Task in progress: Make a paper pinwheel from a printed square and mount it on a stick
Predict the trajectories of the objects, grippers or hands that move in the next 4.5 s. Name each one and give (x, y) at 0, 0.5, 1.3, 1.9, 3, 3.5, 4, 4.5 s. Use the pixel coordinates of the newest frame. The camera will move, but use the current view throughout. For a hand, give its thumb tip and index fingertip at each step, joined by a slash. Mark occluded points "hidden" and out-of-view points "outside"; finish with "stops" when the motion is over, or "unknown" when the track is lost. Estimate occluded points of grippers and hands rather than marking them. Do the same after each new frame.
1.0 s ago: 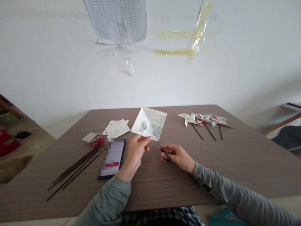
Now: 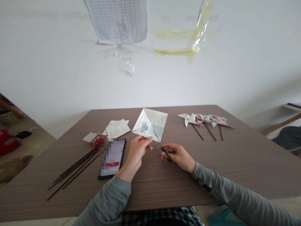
printed paper square: (150, 124) (149, 124) (151, 124) (152, 125) (151, 126) (149, 128) (148, 131) (158, 139)
black-handled scissors: (162, 146) (162, 148) (162, 148) (162, 147) (162, 147) (162, 149) (172, 140) (175, 132)
left hand: (156, 137)/(149, 140) (154, 134)/(147, 138) (155, 134)/(147, 141) (156, 135)/(148, 142) (156, 135)/(148, 140) (153, 134)/(146, 139) (152, 135)/(147, 139) (156, 144)/(154, 147)
right hand: (156, 154)/(158, 151) (156, 155)/(158, 152) (156, 154)/(157, 151) (157, 153)/(157, 150) (155, 153)/(158, 151) (156, 155)/(158, 152) (167, 144)/(167, 140) (172, 138)/(172, 131)

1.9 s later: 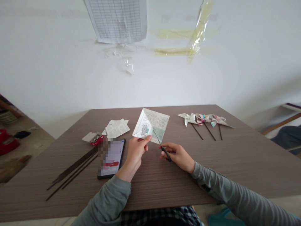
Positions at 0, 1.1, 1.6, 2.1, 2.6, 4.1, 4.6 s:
printed paper square: (151, 124) (151, 126) (149, 128) (148, 131) (158, 139) (162, 129) (161, 130)
black-handled scissors: (161, 146) (162, 147) (162, 149) (172, 140) (175, 132) (177, 135) (175, 136)
left hand: (156, 134)/(148, 141) (156, 135)/(148, 140) (153, 134)/(145, 139) (152, 135)/(146, 139) (155, 144)/(154, 147) (154, 140)/(148, 140) (157, 140)/(152, 143)
right hand: (156, 153)/(157, 149) (155, 153)/(157, 151) (156, 155)/(157, 152) (167, 143)/(166, 140) (171, 137)/(171, 131) (169, 137)/(173, 132) (168, 138)/(171, 133)

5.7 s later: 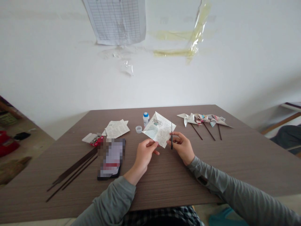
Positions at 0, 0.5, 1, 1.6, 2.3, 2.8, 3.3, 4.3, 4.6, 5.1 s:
printed paper square: (159, 129) (159, 128) (155, 127) (147, 122) stops
black-handled scissors: (172, 137) (171, 136) (170, 139) (167, 141) (161, 149) stops
left hand: (162, 142)/(158, 144) (162, 142)/(158, 144) (157, 140)/(154, 142) (153, 136)/(148, 139) (152, 133)/(146, 137) stops
right hand: (164, 140)/(169, 135) (163, 140)/(168, 135) (164, 141)/(166, 136) (161, 143)/(162, 143) (157, 154)/(158, 152) (156, 154)/(158, 152) stops

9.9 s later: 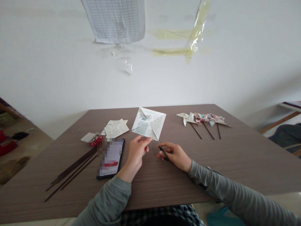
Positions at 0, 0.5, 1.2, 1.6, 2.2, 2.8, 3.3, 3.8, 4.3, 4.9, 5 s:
printed paper square: (149, 123) (148, 126) (148, 124) (148, 124) (148, 124) (149, 125) (150, 125) (149, 125) (146, 125) (157, 132) (159, 134)
black-handled scissors: (160, 146) (159, 147) (159, 147) (159, 147) (160, 147) (160, 146) (160, 146) (160, 147) (160, 148) (173, 131) (173, 130)
right hand: (153, 154)/(157, 149) (153, 155)/(156, 151) (153, 155)/(156, 150) (153, 154)/(156, 150) (154, 154)/(156, 150) (154, 153)/(157, 149) (154, 153)/(157, 149) (154, 153)/(156, 150) (155, 156)/(157, 152) (171, 136)/(170, 130) (171, 136)/(170, 130)

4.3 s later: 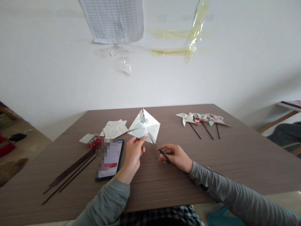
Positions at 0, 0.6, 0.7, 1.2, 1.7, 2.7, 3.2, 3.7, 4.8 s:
printed paper square: (145, 126) (156, 133) (158, 135) (158, 137) (158, 134) (156, 132) (155, 132) (155, 131) (146, 123)
black-handled scissors: (159, 149) (172, 131) (172, 130) (172, 134) (172, 133) (169, 137) (167, 137) (167, 137) (164, 141)
left hand: (151, 133)/(144, 138) (156, 139)/(150, 144) (158, 140)/(151, 145) (155, 138)/(150, 145) (155, 140)/(151, 143) (159, 143)/(157, 143) (159, 144)/(158, 144) (159, 142)/(155, 143) (150, 135)/(146, 141)
right hand: (154, 156)/(156, 153) (170, 136)/(169, 131) (170, 136)/(169, 130) (170, 139)/(168, 133) (168, 138)/(169, 133) (162, 141)/(166, 135) (160, 142)/(164, 136) (161, 142)/(164, 136) (159, 146)/(159, 143)

